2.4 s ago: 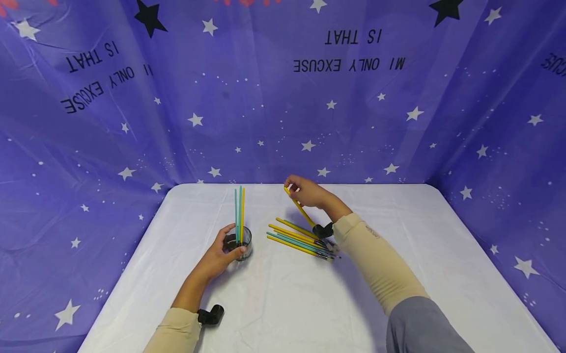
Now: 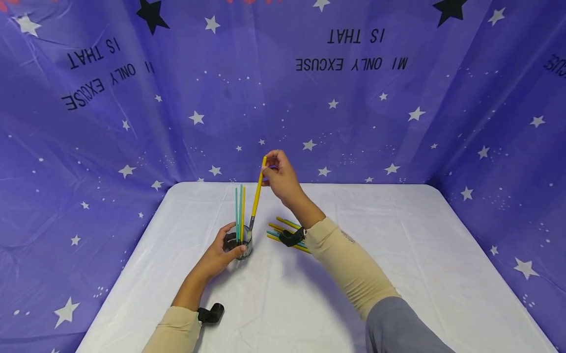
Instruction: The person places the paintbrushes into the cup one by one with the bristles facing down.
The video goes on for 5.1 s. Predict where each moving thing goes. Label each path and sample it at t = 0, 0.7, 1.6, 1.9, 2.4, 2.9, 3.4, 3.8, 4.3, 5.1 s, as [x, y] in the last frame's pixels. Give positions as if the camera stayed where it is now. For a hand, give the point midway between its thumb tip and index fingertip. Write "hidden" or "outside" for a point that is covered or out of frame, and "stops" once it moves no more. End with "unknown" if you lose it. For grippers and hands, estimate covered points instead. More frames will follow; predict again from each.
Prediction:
thick yellow paintbrush: [256, 199] [247, 213] stops
right hand: [263, 163] [249, 181] [247, 188] [249, 198] [268, 207] [283, 213] [288, 219] [288, 222] [289, 223] [287, 207]

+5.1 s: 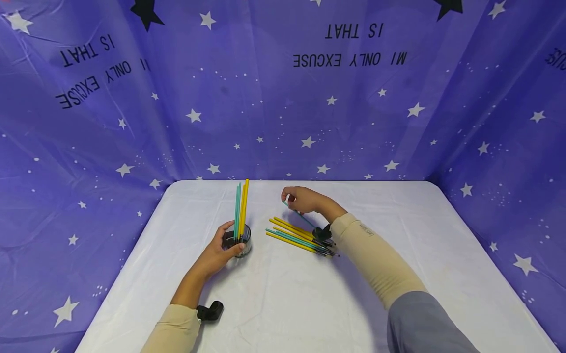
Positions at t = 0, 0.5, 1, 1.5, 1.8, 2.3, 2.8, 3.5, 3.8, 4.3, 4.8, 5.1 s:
teal paintbrush: [307, 220] [299, 219] [282, 217] [266, 203] [256, 198] [247, 213] [247, 217] stops
right hand: [285, 205] [282, 197] [277, 183] [273, 167] [263, 170] [248, 188] [247, 194] [268, 209] [280, 210] [281, 213] [279, 219] [279, 220]

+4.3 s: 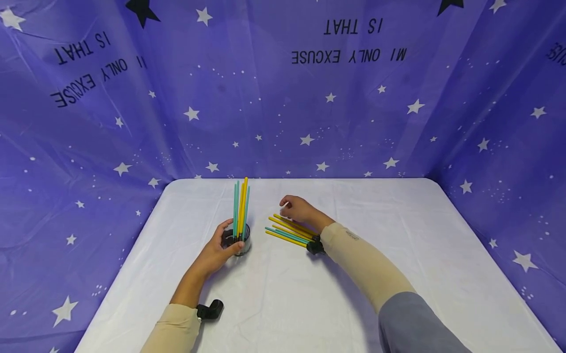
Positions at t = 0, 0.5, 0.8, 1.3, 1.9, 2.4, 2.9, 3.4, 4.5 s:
yellow paintbrush with pale bristles: [302, 228] [302, 228] [301, 227] [301, 227] [304, 221] [304, 220] [297, 221] [284, 213] [253, 206]
right hand: [280, 212] [278, 217] [279, 219] [280, 219] [282, 207] [280, 201] [278, 194] [276, 178] [258, 174]

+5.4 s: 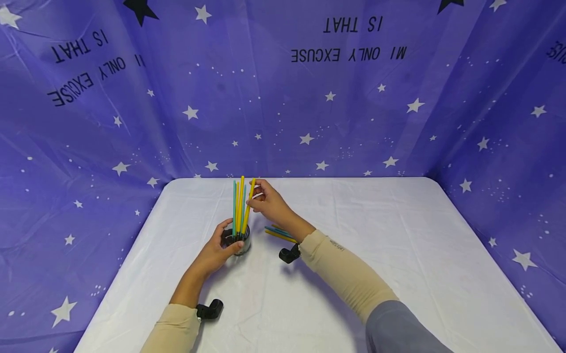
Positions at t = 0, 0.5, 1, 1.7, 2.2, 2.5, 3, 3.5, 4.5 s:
thick yellow paintbrush: [295, 229] [295, 229] [295, 229] [297, 228] [296, 223] [294, 220] [283, 213] [267, 197] [248, 211]
right hand: [247, 193] [265, 210] [270, 217] [272, 217] [270, 203] [270, 196] [269, 177] [269, 161] [253, 182]

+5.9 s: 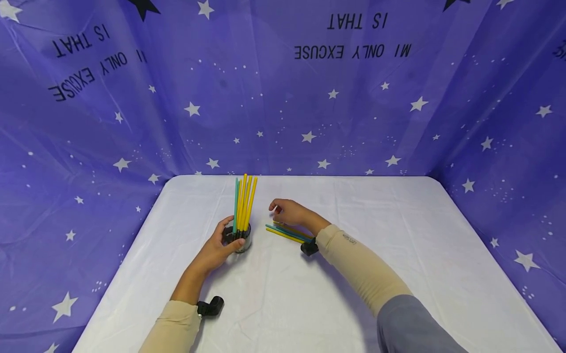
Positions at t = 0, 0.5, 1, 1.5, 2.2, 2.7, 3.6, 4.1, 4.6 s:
thin yellow paintbrush: [293, 231] [293, 231] [294, 231] [294, 231] [296, 222] [284, 216] [261, 202] [252, 215] [252, 216]
right hand: [271, 216] [275, 225] [276, 225] [277, 225] [275, 208] [275, 183] [271, 174] [255, 191] [260, 196]

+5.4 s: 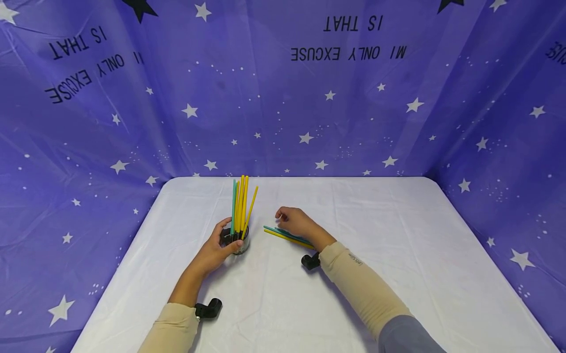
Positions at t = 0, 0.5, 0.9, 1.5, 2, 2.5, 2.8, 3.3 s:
thin teal paintbrush: [297, 237] [297, 237] [298, 237] [301, 235] [300, 229] [282, 231] [266, 216] [258, 204]
right hand: [277, 223] [278, 229] [279, 229] [282, 227] [278, 216] [266, 202] [268, 183] [271, 174]

